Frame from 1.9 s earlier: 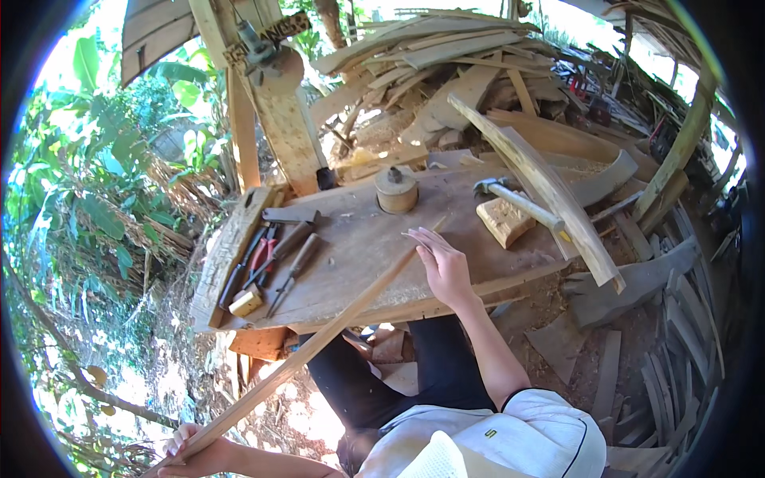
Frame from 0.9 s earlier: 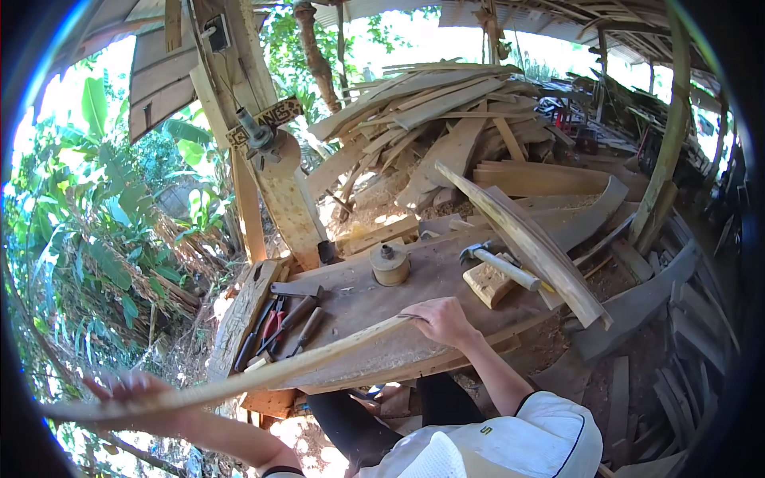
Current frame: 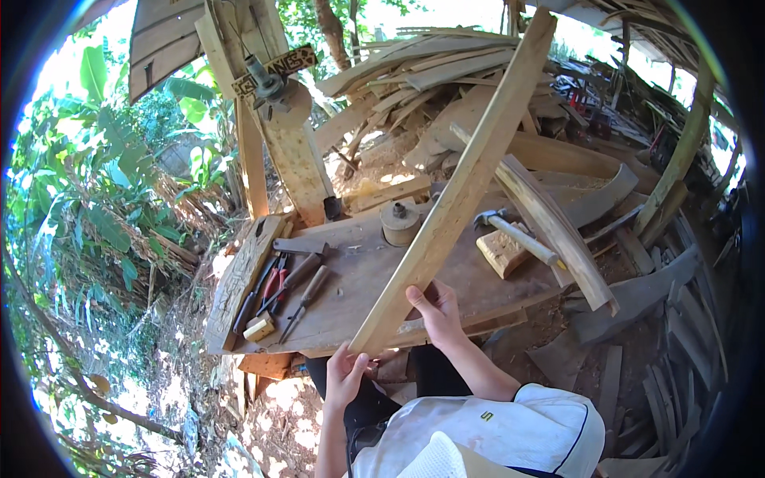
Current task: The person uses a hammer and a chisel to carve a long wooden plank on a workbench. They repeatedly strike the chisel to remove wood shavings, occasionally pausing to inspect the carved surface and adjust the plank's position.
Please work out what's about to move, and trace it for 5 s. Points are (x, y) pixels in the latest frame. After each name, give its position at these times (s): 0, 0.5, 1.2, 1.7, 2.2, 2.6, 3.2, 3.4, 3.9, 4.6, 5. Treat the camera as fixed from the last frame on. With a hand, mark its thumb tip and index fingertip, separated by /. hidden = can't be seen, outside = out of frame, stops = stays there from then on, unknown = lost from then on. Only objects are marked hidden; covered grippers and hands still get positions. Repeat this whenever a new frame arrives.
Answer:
long wooden plank: (466, 191) (404, 259) (398, 284) (399, 292) (405, 284) (410, 277) (395, 291) (392, 292) (402, 291) (377, 318) (371, 320)
round sanding disc: (428, 295) (400, 324) (403, 292) (404, 271) (362, 323) hidden hidden hidden hidden hidden hidden
left hand: (366, 354)/(364, 339) (339, 374)/(342, 355) (327, 383)/(332, 366) (331, 390)/(335, 373) (332, 395)/(330, 379) (334, 394)/(333, 379) (308, 408)/(311, 403) (304, 410)/(304, 407) (354, 362)/(351, 358) (340, 362)/(334, 363) (342, 353)/(337, 354)
right hand: (409, 289)/(404, 286) (386, 312)/(378, 315) (391, 331)/(375, 317) (404, 294)/(395, 278) (369, 339)/(353, 327) (390, 311)/(379, 300) (403, 284)/(396, 274) (404, 278)/(397, 267) (383, 317)/(375, 307) (392, 293)/(386, 280) (406, 280)/(399, 266)

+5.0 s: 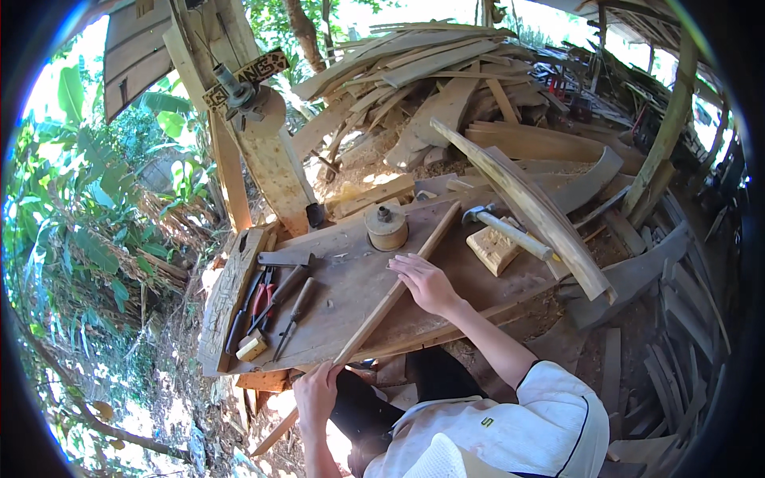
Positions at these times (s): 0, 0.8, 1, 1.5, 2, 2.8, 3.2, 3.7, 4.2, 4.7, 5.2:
long wooden plank: (365, 330) (364, 331) (366, 330) (363, 332) (362, 334) (255, 273) (373, 97) (414, 208) (403, 289) (404, 293) (403, 296)
round sanding disc: hidden hidden hidden hidden hidden (385, 237) (419, 212) (416, 287) (428, 287) hidden hidden
left hand: (339, 366)/(333, 367) (329, 372)/(324, 375) (323, 376)/(318, 376) (320, 380)/(316, 379) (320, 378)/(316, 377) (282, 385)/(256, 371) (366, 351)/(302, 316) (377, 372)/(343, 340) (368, 411)/(345, 384) (367, 421)/(342, 395) (352, 425)/(340, 411)
right hand: (397, 285)/(388, 272) (420, 262)/(413, 250) (432, 245)/(425, 235) (403, 283)/(392, 277) (415, 267)/(410, 254) (370, 238)/(373, 229) (383, 216)/(388, 213) (399, 277)/(393, 273) (428, 296)/(422, 288) (400, 316)/(390, 307) (393, 329)/(386, 319)

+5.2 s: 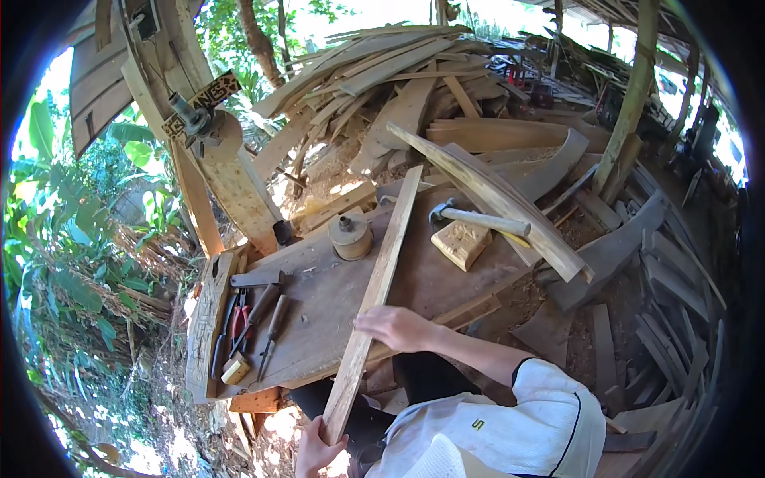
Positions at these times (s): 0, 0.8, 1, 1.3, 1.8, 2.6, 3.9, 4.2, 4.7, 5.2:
left hand: (344, 436)/(330, 424) (336, 439)/(336, 421) (337, 440)/(339, 421) (332, 444)/(339, 426) (329, 446)/(339, 427) (354, 442)/(322, 434) (319, 426)/(306, 422) (331, 419)/(299, 403) (337, 415)/(299, 392) (339, 410)/(294, 385)
right hand: (366, 336)/(359, 327) (360, 326)/(351, 318) (356, 347)/(345, 340) (355, 334)/(345, 327) (353, 335)/(344, 326) (373, 309)/(367, 298) (368, 322)/(360, 312) (359, 331)/(351, 321) (363, 324)/(354, 314) (359, 339)/(343, 333)

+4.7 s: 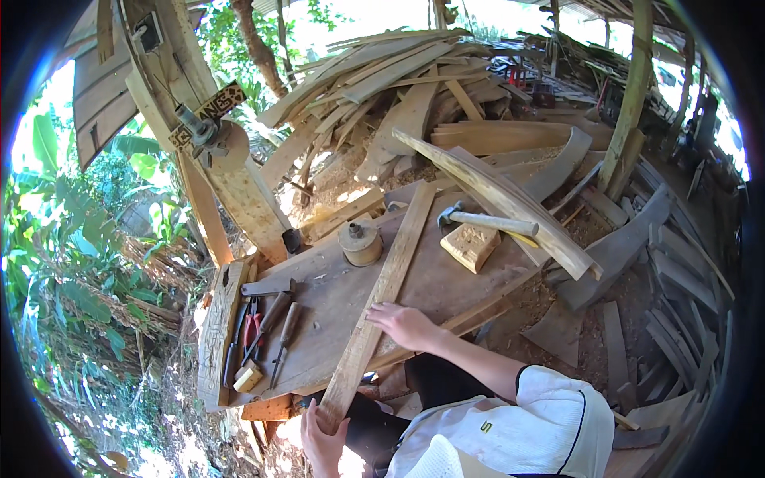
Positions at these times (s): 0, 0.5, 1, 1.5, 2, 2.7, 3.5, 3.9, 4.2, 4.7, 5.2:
long wooden plank: (379, 305) (375, 304) (377, 310) (359, 327) (360, 328) (365, 306) stops
wooden-handled chisel: (285, 343) (285, 343) (285, 343) (285, 343) (285, 343) (285, 343) (289, 310) (339, 379) (335, 378) (323, 388) (330, 384)
claw hammer: (488, 221) (488, 221) (488, 221) (488, 221) (488, 221) (488, 221) (488, 221) (485, 222) (481, 225) (502, 191) (464, 277)
left hand: (351, 421)/(313, 399) (353, 417)/(308, 392) (337, 435)/(297, 411) (323, 450)/(276, 425) (323, 450)/(279, 426) (309, 377)/(290, 365) (290, 325)/(279, 309) (356, 379)/(337, 354) (347, 380)/(332, 356) (336, 384)/(322, 362) (346, 381)/(336, 354)
right hand: (376, 330)/(367, 321) (373, 345)/(357, 339) (387, 293)/(376, 286) (397, 273)/(386, 270) (399, 284)/(387, 277) (412, 301)/(410, 280) (417, 295)/(416, 279) (502, 239)/(512, 222) (493, 243)/(505, 236) (501, 245)/(493, 239) (452, 289)/(447, 292)

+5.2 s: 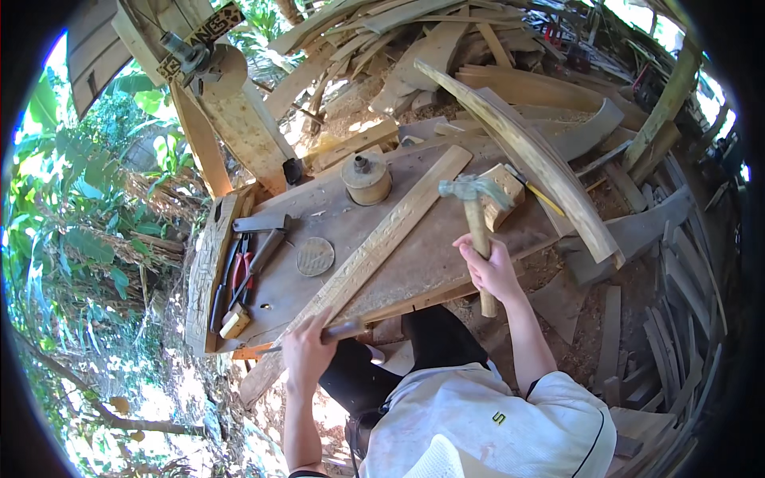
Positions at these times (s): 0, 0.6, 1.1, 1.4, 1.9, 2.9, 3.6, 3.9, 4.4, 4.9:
wooden-handled chisel: (318, 337) (316, 314) (388, 288) (418, 237) (432, 244) (430, 239) (424, 237) stops
claw hammer: (478, 233) (469, 232) (469, 230) (467, 228) (473, 232) (487, 234) (489, 229) (518, 254) (498, 330) (487, 336)
left hand: (336, 332)/(328, 303) (322, 315)/(318, 290) (414, 293)/(405, 277) (447, 259)/(432, 247) (442, 260)/(454, 240) (454, 258)/(438, 249) (453, 246)/(432, 247) (447, 245)/(439, 241) stops
right hand: (464, 245)/(458, 247) (455, 240)/(450, 241) (455, 240)/(449, 240) (455, 235)/(449, 235) (459, 237)/(452, 235) (467, 231)/(458, 231) (480, 225)/(464, 225) (494, 253)/(482, 245) (473, 323)/(477, 329) (464, 330)/(469, 331)

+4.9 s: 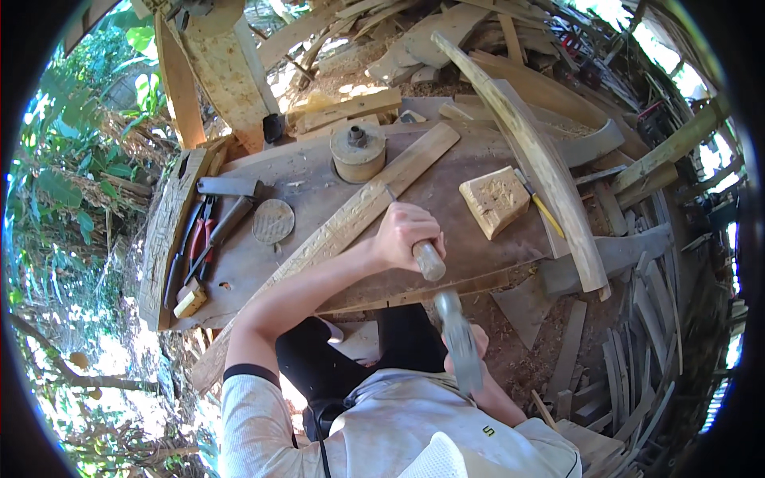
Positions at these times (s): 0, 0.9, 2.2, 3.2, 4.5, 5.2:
wooden-handled chisel: (416, 237) (418, 237) (419, 240) (398, 242) (434, 221) (431, 216)
claw hammer: (461, 344) (449, 338) (461, 331) (483, 256) (488, 249) (486, 248)
left hand: (439, 251)/(429, 245) (440, 263)/(433, 253) (441, 262)/(430, 251) (424, 248)/(409, 249) (452, 241)/(450, 233) (449, 235)/(446, 225)
right hand: (442, 339)/(447, 340) (439, 344)/(446, 336) (450, 332)/(449, 338) (487, 263)/(466, 275) (494, 240)/(472, 259) (493, 236)/(471, 253)

